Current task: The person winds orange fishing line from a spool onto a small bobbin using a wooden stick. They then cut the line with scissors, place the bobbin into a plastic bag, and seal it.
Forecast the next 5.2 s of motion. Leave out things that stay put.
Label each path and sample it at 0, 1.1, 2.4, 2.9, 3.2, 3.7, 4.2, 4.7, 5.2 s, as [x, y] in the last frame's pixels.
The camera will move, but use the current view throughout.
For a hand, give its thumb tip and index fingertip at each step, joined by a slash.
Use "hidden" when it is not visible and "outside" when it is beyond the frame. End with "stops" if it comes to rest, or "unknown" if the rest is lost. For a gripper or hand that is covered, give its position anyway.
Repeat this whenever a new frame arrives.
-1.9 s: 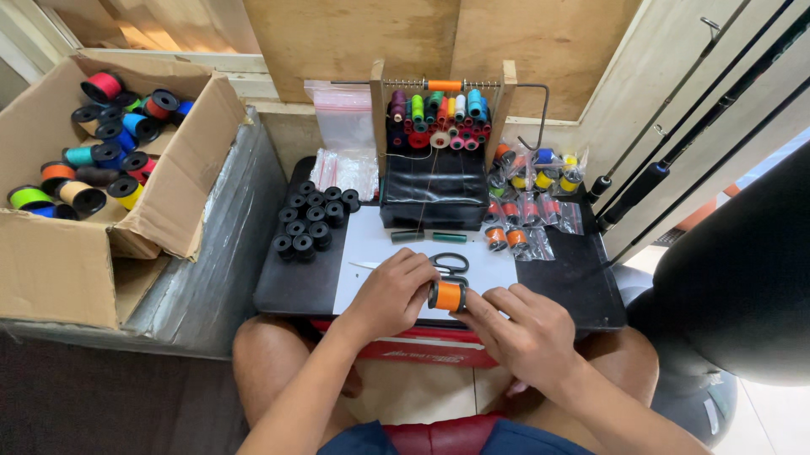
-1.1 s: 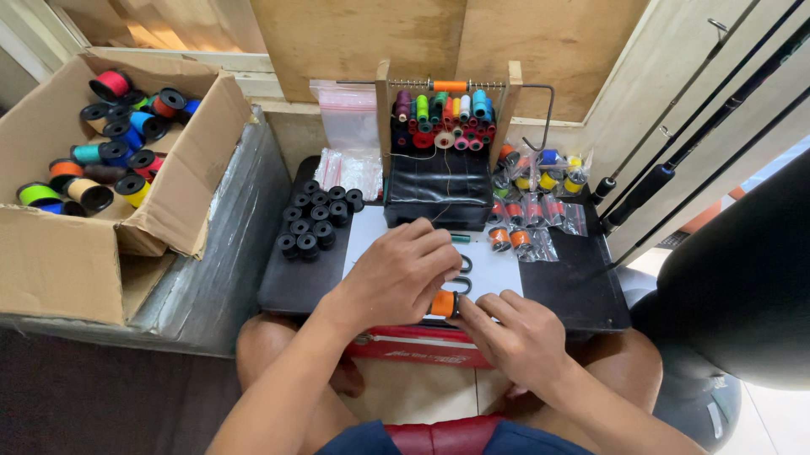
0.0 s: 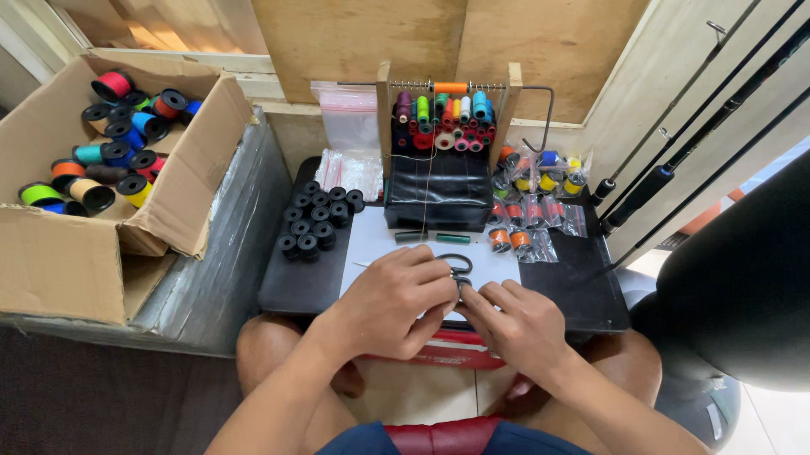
black bobbin wound with orange line: hidden [468, 268] [465, 274] [452, 295] [445, 307] [469, 276] [445, 304] [461, 296] [456, 265]
left hand: [451, 298]/[435, 307] [439, 308]/[440, 314] [444, 296]/[442, 303] [455, 293]/[447, 297] [462, 224]/[457, 233] [442, 307]/[440, 312] [448, 280]/[446, 286] [437, 292]/[446, 288] [450, 296]/[455, 298]
right hand: [460, 301]/[464, 291] [483, 281]/[484, 269] [481, 289]/[479, 276] [463, 301]/[464, 288] [465, 314]/[468, 308] [484, 291]/[484, 279] [459, 311]/[461, 300] [473, 312]/[483, 296] [470, 278]/[466, 268]

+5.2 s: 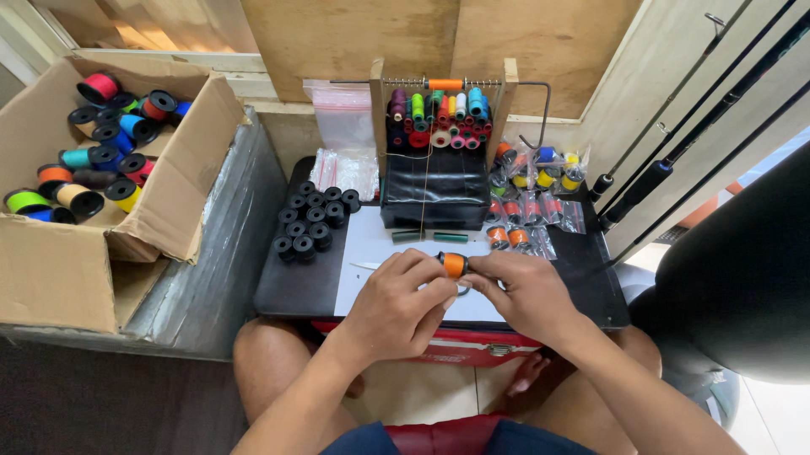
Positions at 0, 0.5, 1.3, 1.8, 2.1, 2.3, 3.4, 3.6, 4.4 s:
black bobbin wound with orange line: [452, 264] [444, 310] [449, 307] [424, 303] [426, 302] [412, 292] [363, 314] stops
thin wooden stick: hidden [475, 313] [490, 317] [454, 316] [461, 317] [443, 306] [398, 347] [397, 349] [395, 354]
black-handled scissors: [370, 265] [370, 265] [370, 265] [370, 265] [370, 265] [370, 265] [441, 270] [467, 255] [467, 262]
left hand: [446, 296]/[451, 298] [447, 261]/[453, 266] [411, 302]/[411, 269] [430, 311]/[417, 293] [431, 311]/[419, 290] [416, 300]/[408, 280] [365, 320]/[364, 300] stops
right hand: [467, 277]/[462, 267] [458, 322]/[449, 307] [465, 323]/[462, 308] [438, 326]/[434, 300] [445, 318]/[442, 301] [447, 315]/[449, 299] [464, 290]/[471, 271] [495, 279]/[491, 265] [491, 278]/[501, 272]

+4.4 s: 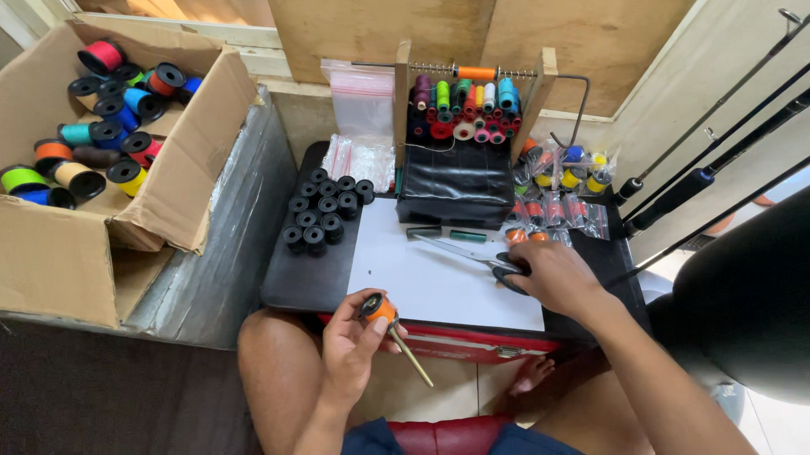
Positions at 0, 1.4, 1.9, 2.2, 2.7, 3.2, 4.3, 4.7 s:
black bobbin wound with orange line: [378, 311] [410, 221] [440, 205] [381, 177] [365, 180] [406, 193] [419, 133] [449, 101]
thin wooden stick: [408, 354] [401, 274] [419, 266] [379, 239] [360, 246] [389, 261] [360, 158] [351, 125]
left hand: [385, 319]/[382, 297] [417, 235]/[412, 201] [444, 220]/[441, 182] [388, 188]/[382, 157] [373, 191]/[366, 160] [414, 208]/[408, 174] [415, 131]/[431, 109] [441, 116]/[466, 70]
right hand: [509, 278]/[519, 273] [528, 227]/[533, 224] [460, 233]/[453, 231] [534, 206]/[529, 207] [578, 193]/[578, 190] [468, 234]/[464, 227] [459, 91]/[461, 90] [458, 90]/[457, 90]

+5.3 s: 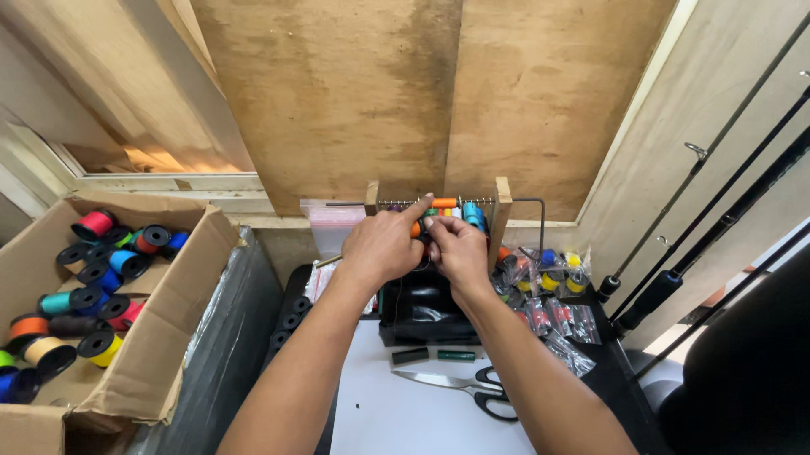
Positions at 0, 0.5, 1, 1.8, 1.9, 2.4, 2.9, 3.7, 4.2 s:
black bobbin wound with orange line: [416, 229] [415, 227] [416, 225] [415, 223] [416, 222] [413, 227] [394, 362] outside outside
left hand: [412, 243]/[429, 202] [405, 241]/[430, 194] [415, 238]/[429, 199] [417, 236]/[429, 200] [416, 236]/[429, 199] [401, 241]/[428, 194] [394, 381]/[431, 305] outside/[365, 439] outside/[367, 443]
right hand: [429, 220]/[425, 220] [426, 382]/[426, 385] [435, 225]/[440, 211] [428, 228]/[422, 225] [421, 251]/[415, 250] [436, 388]/[432, 390] [415, 430]/[407, 427] [405, 451]/[396, 449] [400, 449]/[389, 447]

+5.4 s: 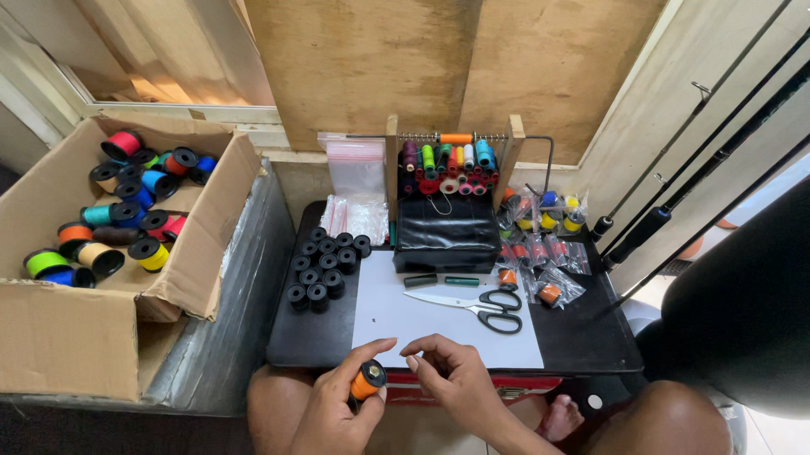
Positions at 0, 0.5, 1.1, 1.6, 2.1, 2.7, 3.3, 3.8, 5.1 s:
black bobbin wound with orange line: [367, 380] [373, 373] [364, 382] [394, 322] [410, 301] [438, 319] [434, 274] [445, 299] [443, 298]
thin wooden stick: hidden hidden hidden hidden hidden [421, 325] [416, 281] hidden [369, 333]
left hand: [377, 392]/[397, 342] [379, 385]/[400, 337] [378, 391]/[393, 346] [409, 329]/[415, 289] [415, 310]/[421, 273] [442, 334]/[425, 307] [442, 285]/[434, 265] [443, 312]/[444, 288] [444, 311]/[441, 290]
right hand: [410, 360]/[401, 357] [405, 349]/[396, 345] [404, 358]/[394, 354] [416, 366]/[393, 308] [452, 326]/[440, 339] [438, 289]/[439, 303] [452, 283]/[449, 286] [460, 299]/[462, 313] [450, 306]/[458, 305]

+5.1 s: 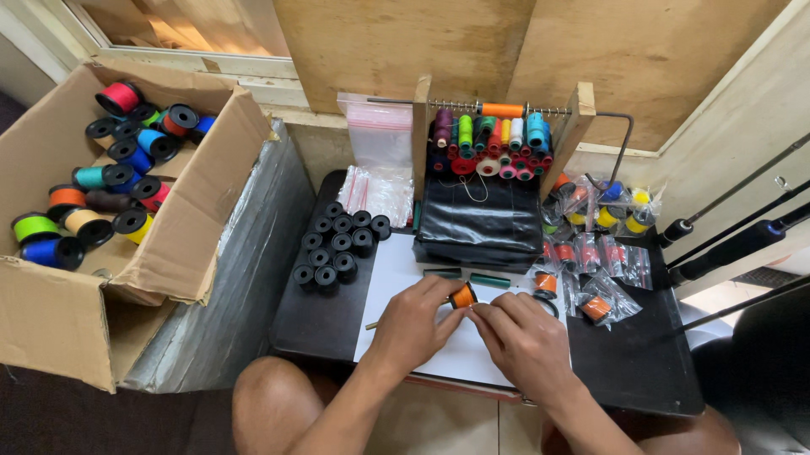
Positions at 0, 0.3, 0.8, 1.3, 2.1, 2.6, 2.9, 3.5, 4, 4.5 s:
black bobbin wound with orange line: [463, 297] [456, 285] [448, 278] [440, 268] [443, 275] [470, 290] [472, 288] [471, 285] [453, 285] [456, 290]
thin wooden stick: [376, 325] [429, 303] [438, 312] [448, 321] [458, 303] [457, 272] [460, 271] [489, 301] [473, 308] [475, 311]
left hand: [463, 311]/[463, 286] [458, 299]/[457, 274] [444, 282]/[453, 271] [432, 272]/[451, 266] [438, 278]/[456, 269] [470, 308]/[477, 287] [458, 292]/[462, 290] [457, 293]/[464, 294] [444, 287]/[456, 283] [457, 291]/[461, 267]
right hand: [469, 311]/[478, 309] [472, 308]/[477, 308] [469, 312]/[468, 314] [441, 331]/[445, 338] [465, 309]/[452, 313] [485, 300]/[462, 294] [488, 296]/[467, 302] [471, 305]/[480, 279] [463, 313]/[465, 290] [465, 314]/[469, 287]

